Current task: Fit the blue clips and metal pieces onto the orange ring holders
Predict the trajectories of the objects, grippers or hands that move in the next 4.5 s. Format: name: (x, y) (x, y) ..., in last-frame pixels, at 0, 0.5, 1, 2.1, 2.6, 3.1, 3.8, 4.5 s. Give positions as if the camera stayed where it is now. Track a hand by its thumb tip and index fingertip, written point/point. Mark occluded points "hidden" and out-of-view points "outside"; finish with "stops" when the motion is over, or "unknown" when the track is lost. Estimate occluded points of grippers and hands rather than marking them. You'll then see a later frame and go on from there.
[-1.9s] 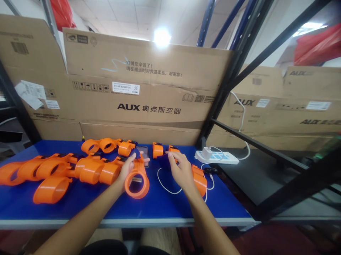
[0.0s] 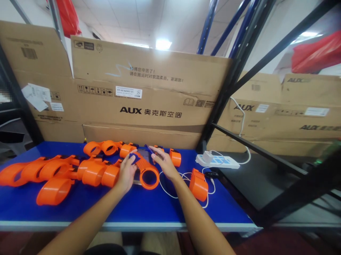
orange ring holder: (147, 172) (149, 168) (144, 166) (148, 163) (146, 164) (117, 164) (130, 191) (126, 185)
blue plastic clip: (152, 151) (149, 156) (150, 162) (151, 151) (149, 154) (135, 160) hidden hidden
small flat metal piece: (137, 182) (137, 182) (137, 182) (137, 182) (137, 182) (137, 182) (140, 179) (143, 177)
left hand: (135, 155)/(135, 149) (139, 157)/(135, 150) (138, 159)/(135, 148) (146, 167)/(143, 149) (148, 173)/(141, 150) (111, 160)/(112, 169) (127, 199)/(132, 186) (124, 189)/(115, 197)
right hand: (152, 154)/(149, 146) (151, 160)/(149, 152) (146, 170)/(146, 156) (156, 154)/(154, 163) (154, 154)/(152, 168) (143, 170)/(141, 165) (151, 175)/(149, 175) (146, 178)/(148, 179)

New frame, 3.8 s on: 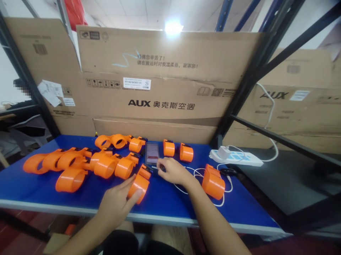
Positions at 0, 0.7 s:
orange ring holder: (140, 185) (135, 178)
left hand: (137, 192)/(141, 180) (134, 182)/(126, 189)

